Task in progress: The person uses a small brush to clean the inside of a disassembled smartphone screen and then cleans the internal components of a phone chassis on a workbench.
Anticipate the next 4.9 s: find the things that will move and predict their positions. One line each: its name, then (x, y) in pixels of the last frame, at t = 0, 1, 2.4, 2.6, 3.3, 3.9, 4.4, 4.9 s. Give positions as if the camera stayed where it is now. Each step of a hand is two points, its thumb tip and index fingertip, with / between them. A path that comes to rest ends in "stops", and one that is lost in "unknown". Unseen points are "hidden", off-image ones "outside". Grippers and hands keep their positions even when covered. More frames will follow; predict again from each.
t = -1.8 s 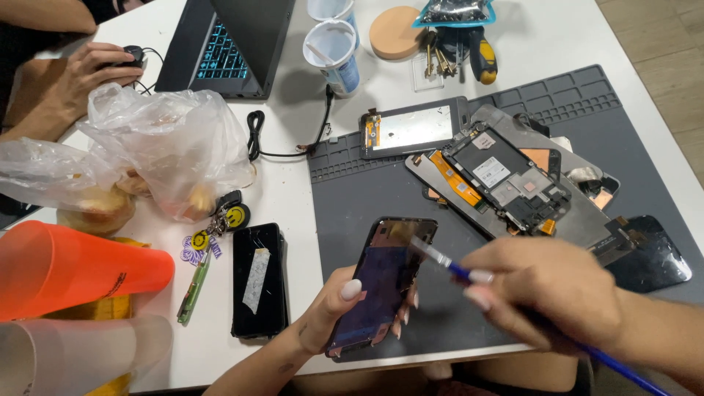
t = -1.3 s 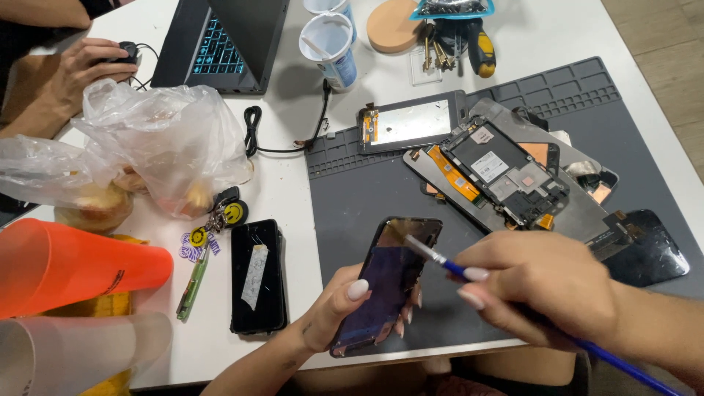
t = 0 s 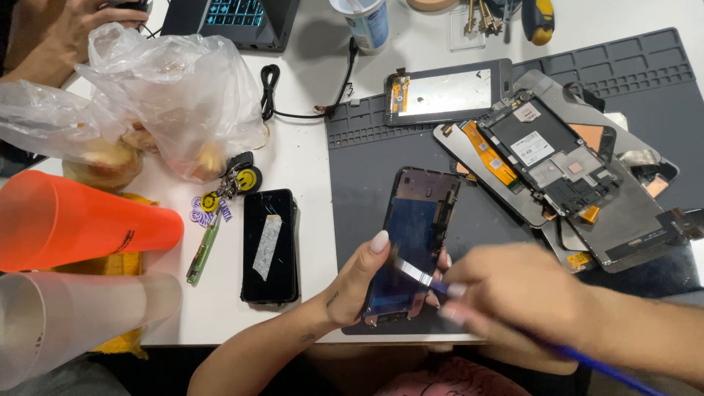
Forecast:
phone screen with blue backing: (411, 244) (393, 226) (369, 212) (367, 212) (362, 214) (369, 215) (384, 221) (392, 226)
small blue-handled brush: (517, 330) (489, 345) (492, 327) (494, 321) (512, 303) (508, 305) (513, 293) (506, 308)
left hand: (384, 234)/(444, 260) (372, 216)/(428, 232) (345, 216)/(402, 208) (340, 213)/(404, 213) (329, 204)/(403, 208) (337, 206)/(408, 215) (351, 207)/(421, 221) (358, 218)/(429, 242)
right hand: (450, 310)/(448, 297) (435, 329)/(479, 329) (442, 299)/(481, 305) (441, 301)/(484, 306) (457, 286)/(466, 298) (447, 302)/(463, 303) (456, 278)/(456, 282) (445, 307)/(463, 301)

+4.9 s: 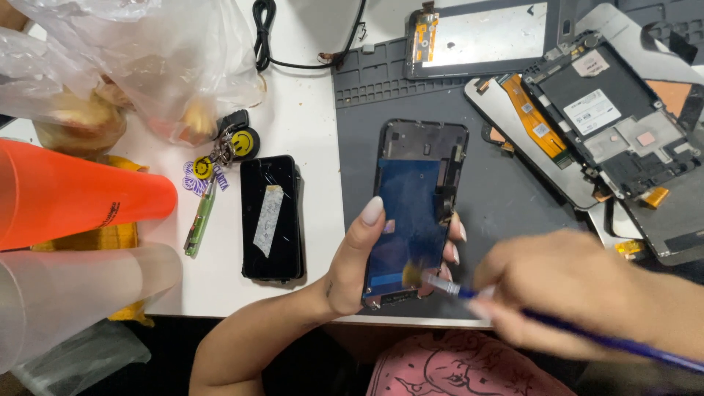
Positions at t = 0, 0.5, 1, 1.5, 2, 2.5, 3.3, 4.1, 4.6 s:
phone screen with blue backing: (415, 211) (428, 214) (433, 215) (438, 216) (419, 216) (414, 215) (397, 211) (385, 202) (367, 207)
small blue-handled brush: (556, 322) (549, 344) (547, 327) (571, 303) (569, 308) (586, 325) (606, 297) (583, 331) (568, 326)
left hand: (375, 202)/(457, 230) (393, 206)/(464, 232) (396, 206)/(468, 234) (404, 210)/(468, 233) (382, 203)/(463, 230) (375, 207)/(454, 217) (356, 201)/(442, 211) (343, 196)/(444, 211) (325, 239)/(415, 192)
right hand: (478, 314)/(499, 307) (469, 332)/(501, 329) (471, 315)/(489, 315) (489, 283)/(502, 283) (495, 275)/(503, 282) (496, 293)/(521, 298) (527, 255)/(550, 270) (495, 304)/(504, 298) (480, 303)/(501, 305)

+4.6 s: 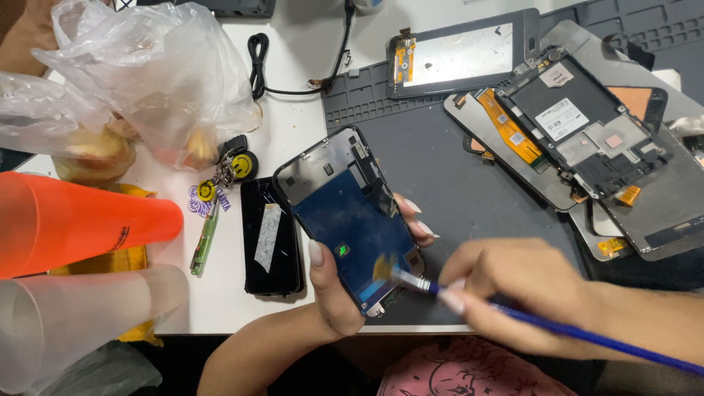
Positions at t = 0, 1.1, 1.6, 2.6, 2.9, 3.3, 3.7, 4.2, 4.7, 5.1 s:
phone screen with blue backing: (350, 220) (372, 228) (372, 233) (397, 239) (412, 245) (416, 248) (424, 256) (433, 257) stops
small blue-handled brush: (536, 321) (577, 277) (566, 309) (568, 301) (584, 277) (602, 287) (577, 347) (585, 324) (624, 262) (624, 290)
left hand: (311, 251)/(395, 204) (345, 266)/(375, 214) (340, 266)/(422, 214) (369, 269)/(442, 243) (378, 269)/(456, 247) (379, 251)/(460, 269) (387, 246)/(465, 269) (406, 243)/(471, 279) (401, 245)/(460, 283) (400, 245)/(460, 281)
right hand: (454, 303)/(476, 305) (497, 231)/(519, 245) (486, 278)/(518, 287) (496, 268)/(526, 280) (519, 238)/(542, 254) (505, 270)/(530, 279) (481, 311)/(492, 316) (494, 296)/(518, 300) (543, 233)/(579, 240) (532, 261)/(560, 264)

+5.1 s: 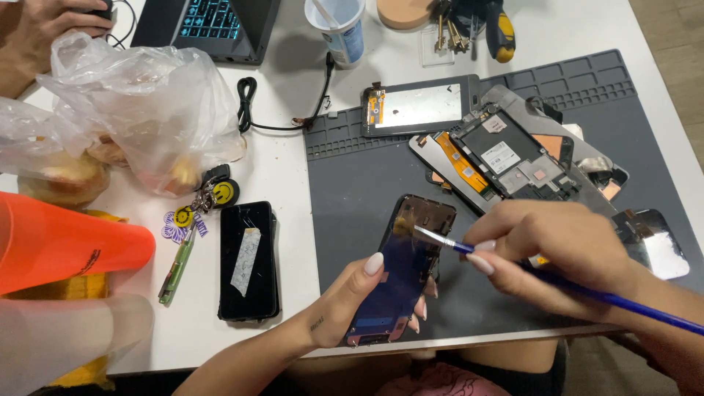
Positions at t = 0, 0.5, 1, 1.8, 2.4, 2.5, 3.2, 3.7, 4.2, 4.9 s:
phone screen with blue backing: (404, 271) (392, 270) (386, 269) (377, 264) (380, 271) (380, 271) (373, 262) (371, 258) (365, 254) (377, 225)
small blue-handled brush: (550, 278) (564, 273) (583, 272) (575, 306) (575, 274) (554, 313) (540, 312) (534, 311) (545, 302) (538, 310)
left hand: (378, 256)/(429, 293) (364, 252)/(430, 270) (348, 252)/(422, 268) (340, 246)/(419, 253) (350, 262)/(413, 282) (354, 262)/(412, 289) (349, 266)/(402, 259) (345, 255)/(401, 257) (326, 231)/(405, 235) (365, 276)/(384, 209)
right hand: (483, 260)/(505, 263) (498, 248)/(511, 257) (508, 243)/(542, 255) (494, 276)/(523, 288) (518, 240)/(535, 259) (479, 290)/(504, 296) (475, 282)/(493, 289) (465, 268)/(500, 283) (481, 271)/(503, 279) (481, 281)/(499, 294)

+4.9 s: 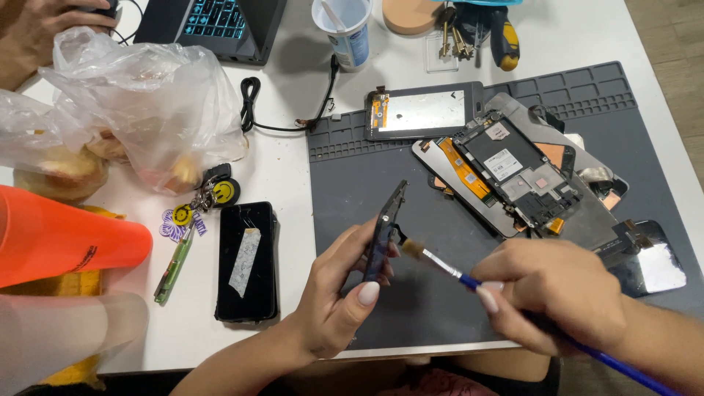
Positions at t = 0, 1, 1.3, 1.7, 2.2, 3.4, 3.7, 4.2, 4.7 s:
phone screen with blue backing: (384, 233) (362, 252) (368, 258) (367, 254) (365, 253) (385, 272) (385, 277) (394, 279) (399, 278)
small blue-handled brush: (541, 322) (527, 318) (531, 321) (532, 317) (517, 357) (557, 269) (544, 292) (538, 311) (550, 307)
left hand: (372, 284)/(390, 217) (325, 227)/(404, 241) (328, 236)/(407, 247) (329, 236)/(407, 237) (327, 238)/(402, 247) (365, 245)/(422, 294) (371, 248)/(418, 303) (375, 249)/(432, 291) (375, 248)/(437, 286)
right hand: (485, 292)/(502, 305) (457, 290)/(472, 292) (470, 288)/(501, 298) (467, 279)/(492, 288) (449, 340)/(472, 339) (491, 250)/(514, 266) (473, 279)/(502, 283) (461, 293)/(490, 297) (463, 281)/(477, 290)

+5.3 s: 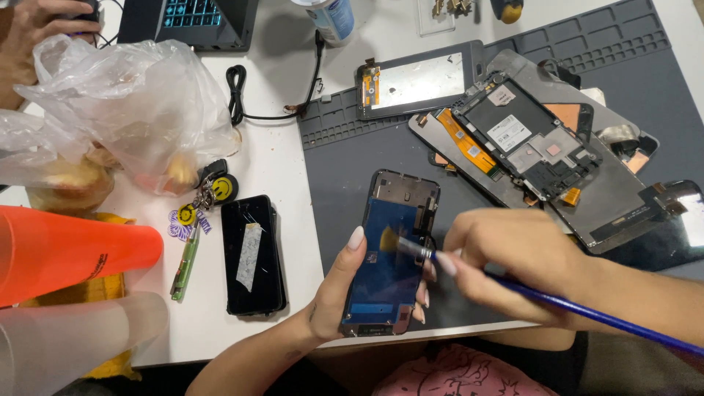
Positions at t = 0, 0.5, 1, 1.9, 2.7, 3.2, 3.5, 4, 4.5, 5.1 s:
phone screen with blue backing: (391, 253) (375, 245) (352, 232) (359, 231) (352, 227) (365, 230) (368, 230) (364, 231) (330, 234) (347, 264)
small blue-handled brush: (539, 295) (528, 295) (507, 318) (502, 330) (499, 325) (495, 332) (509, 320) (492, 329) (507, 327) (542, 332)
left hand: (357, 231)/(433, 263) (335, 222)/(411, 229) (311, 217)/(399, 243) (322, 226)/(398, 228) (313, 225)/(391, 222) (329, 229)/(402, 228) (332, 231)/(403, 229) (332, 239)/(400, 232) (348, 288)/(335, 169) (369, 327)/(363, 213)
right hand: (447, 263)/(474, 275) (449, 275)/(481, 279) (436, 313)/(471, 310) (442, 306)/(481, 315) (432, 307)/(461, 308) (434, 318)/(466, 319) (434, 294)/(470, 298) (434, 335)/(434, 326) (438, 324)/(462, 319) (463, 339)/(480, 336)

